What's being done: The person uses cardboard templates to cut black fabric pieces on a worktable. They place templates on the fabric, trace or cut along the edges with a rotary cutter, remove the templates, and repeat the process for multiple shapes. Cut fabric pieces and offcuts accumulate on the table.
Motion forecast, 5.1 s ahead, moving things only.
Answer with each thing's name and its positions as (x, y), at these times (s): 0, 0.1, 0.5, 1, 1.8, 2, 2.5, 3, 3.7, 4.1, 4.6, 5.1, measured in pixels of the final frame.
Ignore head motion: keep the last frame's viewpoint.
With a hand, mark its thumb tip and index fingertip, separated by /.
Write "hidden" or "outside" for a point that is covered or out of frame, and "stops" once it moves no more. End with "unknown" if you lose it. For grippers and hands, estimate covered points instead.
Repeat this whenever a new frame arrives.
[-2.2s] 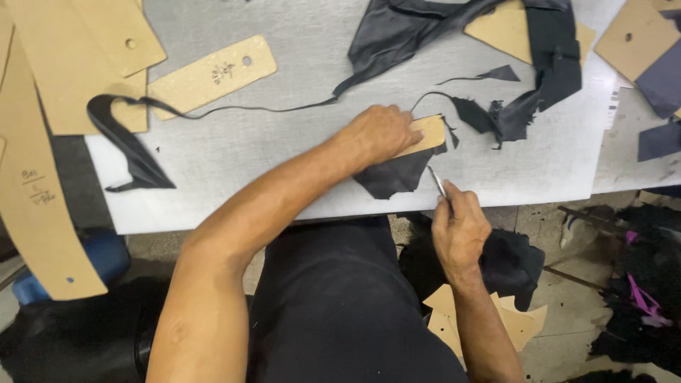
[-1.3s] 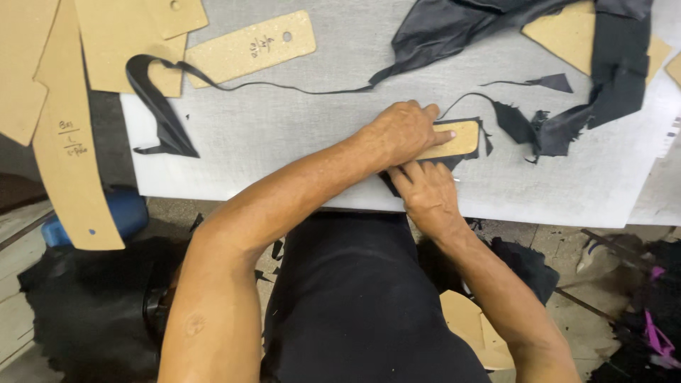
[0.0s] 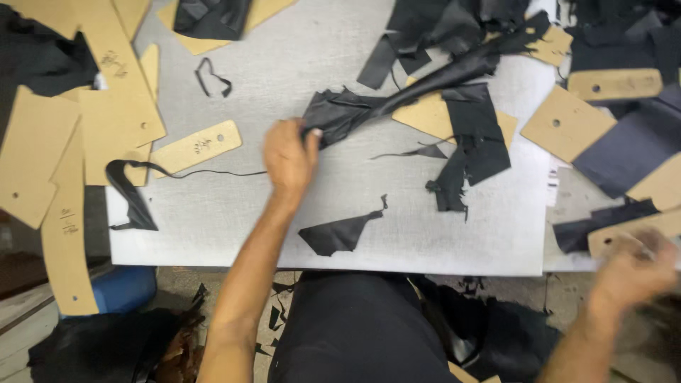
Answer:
metal cutting knife: (636, 245) (527, 181) (419, 183) (365, 205) (348, 152) (369, 219) (445, 322) (430, 162) (422, 170) (465, 189) (366, 215) (309, 202)
angular black fabric offcut: (336, 234) (336, 234) (336, 234) (369, 218) hidden hidden hidden hidden hidden hidden hidden hidden
ragged black fabric scrap: (449, 185) (449, 185) (425, 186) (388, 222) hidden hidden hidden hidden hidden hidden hidden hidden
long black fabric piece with thin tail: (388, 101) (358, 95) (238, 146) (240, 175) (241, 188) (258, 203) (321, 289) (321, 172) (317, 179) (312, 172) (328, 179) (324, 184)
left hand: (324, 139)/(312, 131) (292, 130)/(273, 131) (152, 187)/(136, 184) (174, 220)/(153, 210) (179, 229)/(162, 211) (190, 213)/(184, 197) (260, 292)/(255, 287) (253, 163)/(257, 156) (370, 225)/(363, 164) (385, 229)/(393, 175) (312, 156)/(312, 138) (316, 149)/(313, 138)
right hand: (613, 233)/(630, 232) (521, 180)/(534, 172) (426, 189)/(431, 178) (366, 219)/(374, 204) (345, 166)/(359, 163) (360, 224)/(373, 223) (428, 318)/(428, 304) (416, 164)/(429, 165) (426, 165)/(439, 157) (457, 187)/(464, 184) (360, 208)/(360, 199) (309, 196)/(306, 170)

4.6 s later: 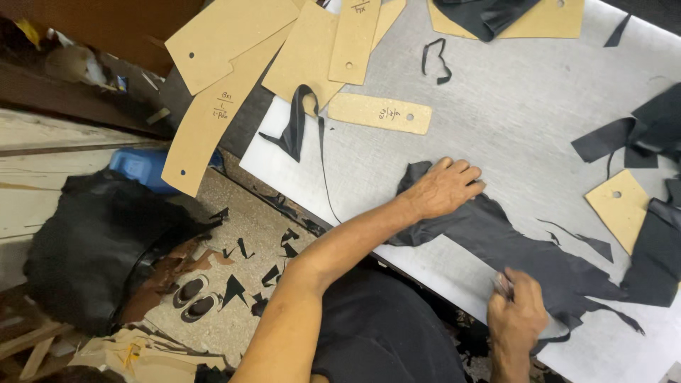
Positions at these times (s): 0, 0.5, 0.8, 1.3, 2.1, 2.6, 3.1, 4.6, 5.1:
metal cutting knife: (503, 285) (443, 238) (449, 235) (442, 222) (425, 318) (508, 314) (507, 318) (472, 223) (511, 240)
long black fabric piece with thin tail: (495, 236) (492, 240) (505, 251) (506, 233) (506, 225) stops
long rectangular cardboard template: (355, 34) (355, 34) (355, 34) (355, 34) (581, 232) (499, 254) (510, 255) (515, 263) (508, 254)
left hand: (471, 201)/(482, 186) (470, 195)/(473, 184) (473, 179)/(474, 171) (428, 136)/(432, 129) (445, 178)/(455, 170) (450, 266)/(459, 227) (423, 223)/(433, 202) (469, 305)/(473, 259) (458, 287)/(470, 252)
right hand: (501, 276)/(506, 269) (448, 234)/(457, 209) (453, 232)/(465, 204) (454, 228)/(446, 193) (431, 312)/(428, 293) (518, 329)/(536, 298) (519, 329)/(541, 297) (492, 246)/(486, 226) (528, 265)/(524, 243)

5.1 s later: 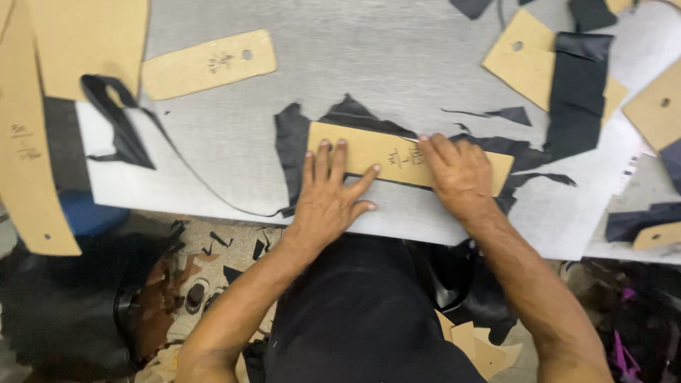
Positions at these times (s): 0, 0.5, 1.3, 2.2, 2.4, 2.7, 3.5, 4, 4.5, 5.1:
metal cutting knife: (417, 139) (507, 189) (411, 234) (342, 183) (367, 185) (403, 187) (547, 194) (516, 230) (493, 256) (590, 178)
long black fabric piece with thin tail: (372, 119) (372, 119) (372, 119) (372, 119) (372, 119) (372, 119) (499, 189) (313, 208) (413, 222) hidden
long rectangular cardboard template: (406, 160) (395, 167) (407, 169) (437, 171) (442, 172) (420, 164) (250, 57) (51, 57) outside outside
long black fabric strip: hidden hidden hidden hidden hidden hidden (351, 137) (219, 115) outside (34, 22)
left hand: (376, 211)/(377, 169) (464, 213)/(486, 178) (382, 169)/(391, 167) (358, 154)/(412, 155) (365, 147)/(415, 154) (340, 142)/(397, 151) (280, 134)/(284, 114) (127, 89)/(129, 69) (78, 51)/(54, 40) (395, 189)/(390, 136)
right hand: (442, 160)/(429, 139) (509, 203)/(518, 187) (406, 246)/(417, 234) (353, 199)/(344, 188) (349, 191)/(338, 176) (423, 196)/(411, 179) (535, 190)/(533, 189) (336, 205)/(333, 199) (483, 258)/(495, 260) (583, 176)/(607, 169)

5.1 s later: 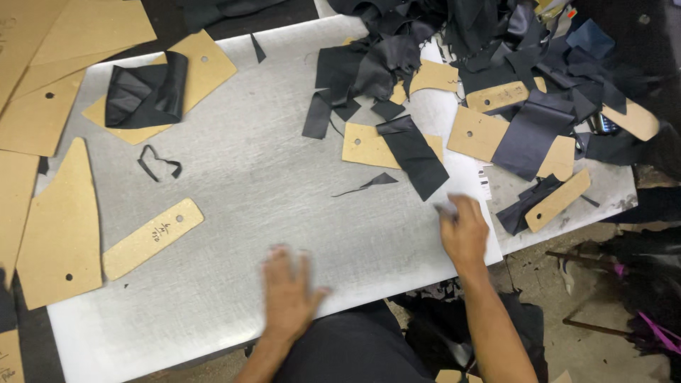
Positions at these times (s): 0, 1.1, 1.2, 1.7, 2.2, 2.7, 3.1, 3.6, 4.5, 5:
metal cutting knife: (446, 212) outside outside (499, 73) (465, 156) (434, 230) (361, 222) (372, 253) (321, 223) (329, 224)
large ragged black fabric piece: (473, 32) outside outside (464, 117) (549, 181) (266, 257) (237, 271) (164, 301) (169, 285) (190, 289)
left hand: (323, 290)/(298, 254) (371, 66)/(357, 35) (373, 67)/(358, 31) (434, 164)/(465, 135) (364, 154)/(393, 140) (151, 269)/(126, 249) (179, 293)/(153, 293) (50, 284)/(35, 294) (239, 305)/(238, 296) (292, 294)/(260, 258)
right hand: (441, 213)/(450, 202) (491, 5)/outside outside (514, 209)/(518, 198) unknown

